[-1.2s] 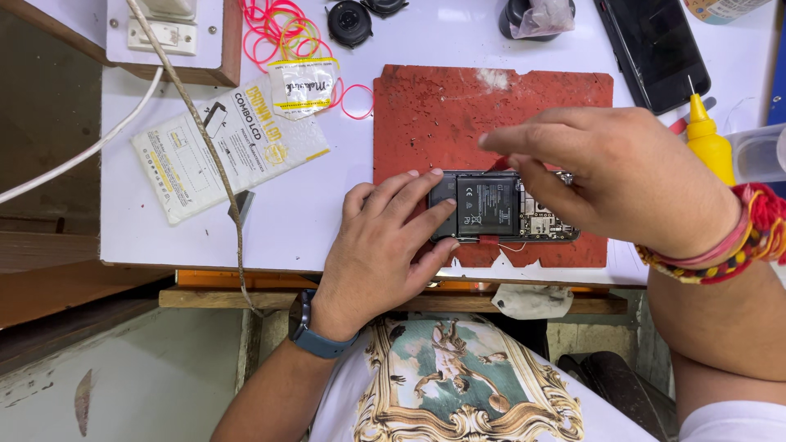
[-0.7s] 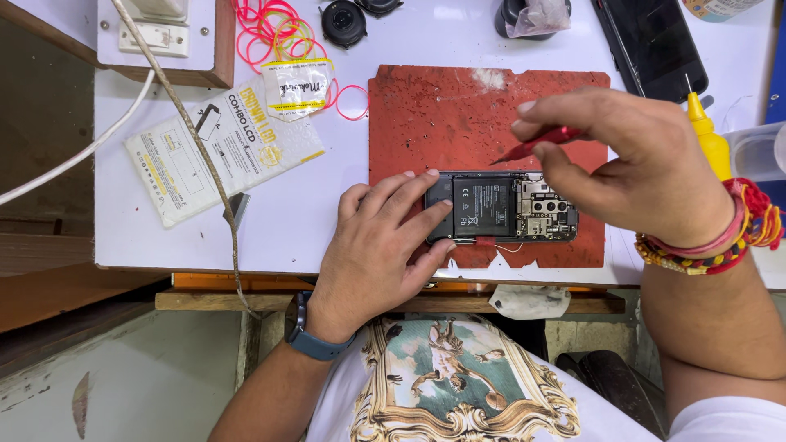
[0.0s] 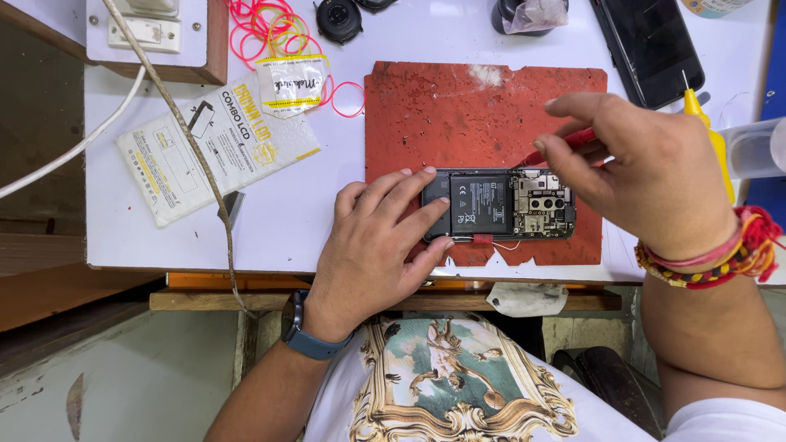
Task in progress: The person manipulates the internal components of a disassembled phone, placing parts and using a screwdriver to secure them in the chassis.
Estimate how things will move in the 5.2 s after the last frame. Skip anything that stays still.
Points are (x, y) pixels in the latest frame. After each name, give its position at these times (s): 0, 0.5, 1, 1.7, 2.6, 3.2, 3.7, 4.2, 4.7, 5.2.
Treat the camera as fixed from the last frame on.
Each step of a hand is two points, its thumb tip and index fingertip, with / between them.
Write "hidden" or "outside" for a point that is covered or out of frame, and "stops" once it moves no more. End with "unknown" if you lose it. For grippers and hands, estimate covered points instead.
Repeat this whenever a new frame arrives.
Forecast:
red precision screwdriver: (566, 144) (549, 157) (566, 151) (643, 144) (644, 275) (605, 274) (611, 234) (588, 240) (547, 252) (590, 295)
left hand: (445, 246)/(440, 203) (443, 246)/(439, 204) (440, 245)/(437, 204) (449, 244)/(445, 201) (544, 280)/(569, 211) (538, 279)/(554, 209) (478, 266)/(489, 213) (455, 259)/(456, 213) (456, 257)/(456, 211) (453, 246)/(455, 198)
right hand: (548, 145)/(555, 115) (545, 164)/(535, 131) (549, 169)/(562, 146) (628, 148)/(651, 120) (650, 236)/(641, 195) (599, 221)/(575, 191) (620, 221)/(680, 160) (563, 243)/(632, 182) (515, 248)/(529, 204) (620, 251)/(570, 273)

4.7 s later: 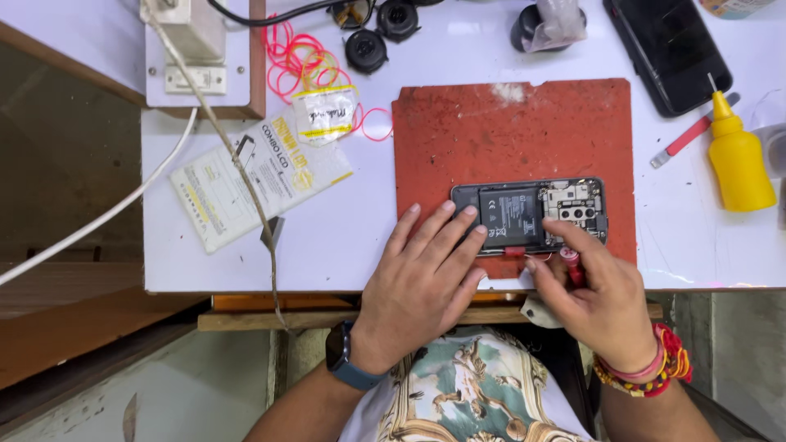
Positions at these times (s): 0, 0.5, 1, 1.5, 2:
red precision screwdriver: (574, 268) (621, 311) (602, 308) (573, 309) (565, 307)
left hand: (480, 274)/(479, 228) (477, 263)/(477, 216) (462, 255)/(479, 234) (487, 242)/(487, 231) (472, 244)/(486, 225)
right hand: (540, 263)/(554, 219) (652, 266)/(599, 289) (630, 272)/(584, 294) (591, 287)/(552, 298) (580, 283)/(547, 294)

